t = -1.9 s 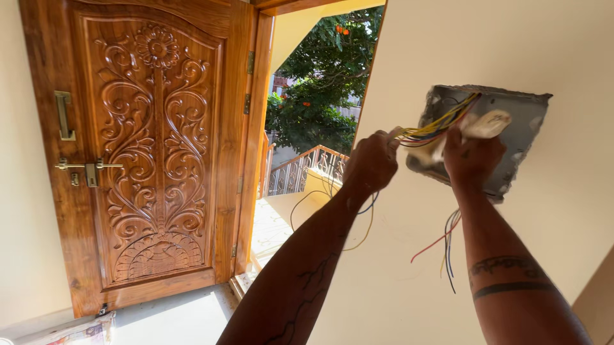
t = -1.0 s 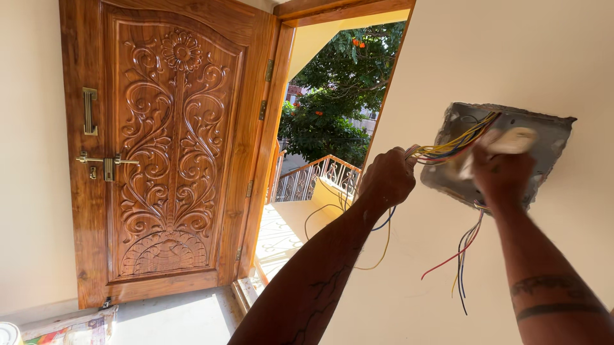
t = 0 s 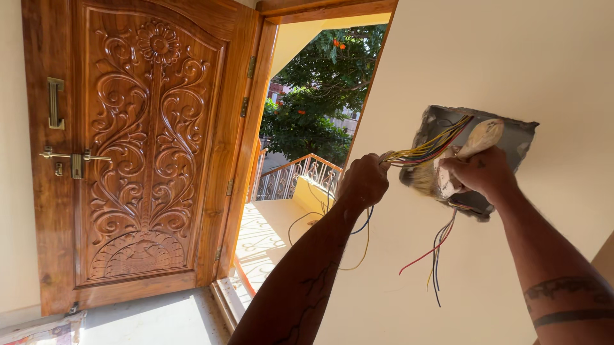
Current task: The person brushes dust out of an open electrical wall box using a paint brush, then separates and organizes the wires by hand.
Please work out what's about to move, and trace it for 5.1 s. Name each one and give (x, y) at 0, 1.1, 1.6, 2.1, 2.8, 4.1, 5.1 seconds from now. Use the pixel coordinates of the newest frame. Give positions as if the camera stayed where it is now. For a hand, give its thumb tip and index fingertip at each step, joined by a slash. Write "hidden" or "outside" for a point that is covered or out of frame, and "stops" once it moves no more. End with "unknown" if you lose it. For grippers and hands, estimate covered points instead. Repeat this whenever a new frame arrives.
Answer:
paint brush with wooden handle: (457, 161) (424, 133) (447, 149) (430, 130) (436, 140) (434, 148) (565, 134)
bundle of long multicolored wires: (393, 159) (398, 221) (416, 228) (418, 234) (418, 233) (424, 237) (421, 218)
left hand: (394, 158)/(382, 165) (396, 231)/(393, 240) (415, 242)/(412, 252) (415, 249)/(415, 253) (416, 249)/(415, 252) (424, 253)/(419, 258) (442, 233)/(445, 241)
right hand: (445, 158)/(457, 159) (410, 151)/(411, 125) (434, 148)/(439, 164) (428, 125)/(453, 114) (441, 128)/(451, 141) (434, 141)/(443, 158) (553, 113)/(556, 103)

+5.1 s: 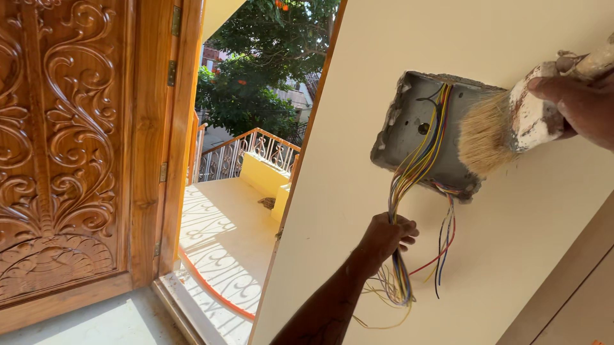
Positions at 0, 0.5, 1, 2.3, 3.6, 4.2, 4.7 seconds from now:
paint brush with wooden handle: (542, 105) (532, 124) (475, 125) (523, 116) (486, 139) (487, 141) (533, 144)
bundle of long multicolored wires: (395, 201) (388, 149) (389, 158) (448, 192) (451, 188) (436, 193) (442, 193)
left hand: (420, 217)/(421, 224) (387, 146)/(377, 156) (383, 159)/(375, 160) (400, 179)/(398, 176) (417, 181)/(415, 168) (414, 187)/(404, 179) (414, 192)/(405, 187)
right hand: (533, 82)/(534, 72) (505, 132)/(527, 115) (465, 123)/(486, 121) (490, 127)/(521, 140) (461, 142)/(475, 159) (467, 137)/(485, 153) (510, 128)/(522, 141)

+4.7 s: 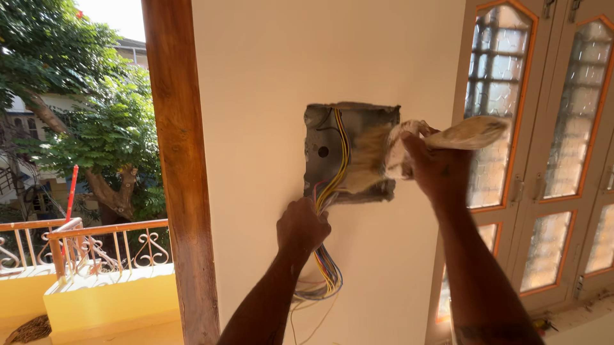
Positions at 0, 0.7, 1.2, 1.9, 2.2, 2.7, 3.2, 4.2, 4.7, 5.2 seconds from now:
paint brush with wooden handle: (414, 147) (386, 225) (357, 335) outside (478, 303) outside outside outside (485, 226) (406, 198)
bundle of long multicolored wires: (320, 201) (314, 233) (316, 250) (324, 252) (327, 245) (317, 249) (323, 251) (330, 245) (331, 245) (336, 239)
left hand: (327, 216)/(312, 215) (338, 272)/(333, 253) outside outside (314, 239)/(321, 244) (353, 254)/(355, 277) (356, 257)/(364, 281) (358, 253)/(364, 279) (355, 251)/(362, 278) (355, 260)/(366, 281)
right hand: (395, 139)/(401, 146) (378, 221)/(390, 250) (351, 321)/(361, 332) outside (470, 303)/(488, 261) outside outside outside (481, 243)/(482, 223) (401, 190)/(410, 200)

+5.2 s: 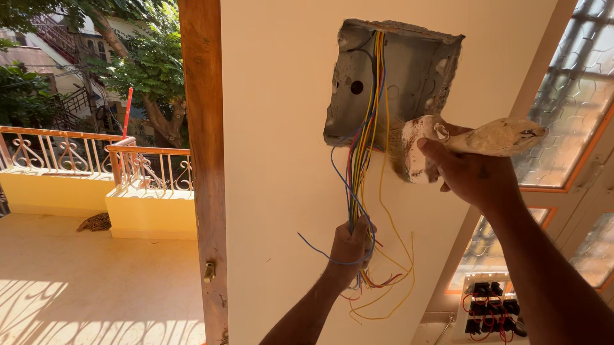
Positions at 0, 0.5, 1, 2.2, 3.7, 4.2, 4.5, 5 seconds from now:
paint brush with wooden handle: (441, 147) (468, 76) (407, 78) (488, 68) (405, 82) (440, 107) (426, 112) (408, 87)
bundle of long multicolored wires: (356, 187) (317, 174) (287, 141) (354, 161) (336, 168) (338, 157) (350, 184) (288, 146)
left hand: (370, 206)/(377, 230) (324, 196)/(331, 215) (299, 146)/(308, 169) (384, 128)/(352, 96) (405, 170)/(383, 139) (399, 173)/(384, 130) (356, 148)/(343, 97) (275, 73)/(284, 2)
right hand: (438, 136)/(445, 150) (456, 57)/(455, 79) (404, 66)/(406, 83) (490, 52)/(482, 68) (398, 76)/(404, 83) (428, 101)/(430, 93) (418, 107)/(425, 105) (397, 67)/(392, 85)

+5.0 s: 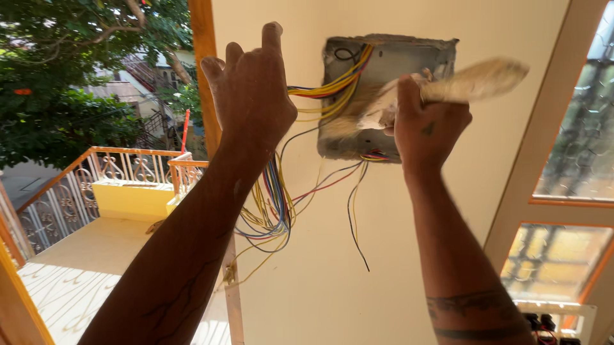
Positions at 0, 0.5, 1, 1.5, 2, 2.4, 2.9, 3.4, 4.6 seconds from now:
paint brush with wooden handle: (408, 98) (365, 120) (412, 102) (387, 88) (394, 112) (430, 114) (410, 144) (400, 314) outside
bundle of long multicolored wires: (272, 163) (280, 159) (294, 168) (290, 165) (347, 186) (347, 186) (347, 186) (335, 200) (362, 203)
left hand: (269, 94)/(271, 29) (271, 86)/(276, 36) (278, 100)/(287, 48) (266, 99)/(278, 53) (281, 85)/(288, 43) (324, 116)/(301, 79) (317, 131)/(295, 109) (355, 197)/(316, 178) (365, 226)/(361, 208)
right hand: (393, 78)/(391, 97) (352, 103)/(367, 110) (401, 65)/(424, 77) (371, 80)/(370, 102) (391, 88)/(400, 103) (418, 96)/(422, 118) (403, 128)/(410, 155) (393, 285)/(403, 304) outside/(363, 335)

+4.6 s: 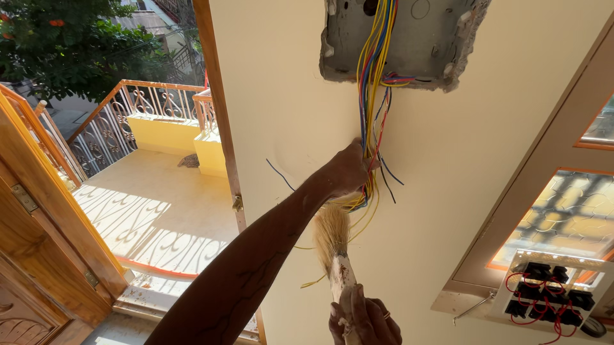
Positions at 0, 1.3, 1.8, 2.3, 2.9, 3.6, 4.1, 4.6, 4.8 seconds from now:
paint brush with wooden handle: (343, 283) (450, 195) (515, 150) (463, 143) (375, 258) (343, 285) (504, 258) (443, 323) (432, 344)
bundle of long multicolored wires: (369, 134) (348, 147) (341, 144) (344, 141) (344, 143) (341, 107) stops
left hand: (374, 162)/(373, 143) (369, 157)/(368, 148) (369, 201)/(363, 196) (368, 217)/(373, 220) (347, 258)/(344, 260) (295, 220)/(294, 221) (399, 253)/(406, 258) (337, 269)/(338, 282) (384, 292)/(379, 307)
right hand: (334, 290)/(357, 268) (454, 218)/(490, 184) (522, 148)/(514, 140) (466, 129)/(466, 126) (372, 238)/(381, 226) (331, 283)/(334, 267) (505, 234)/(516, 213) (396, 288)/(402, 288) (430, 322)/(434, 323)

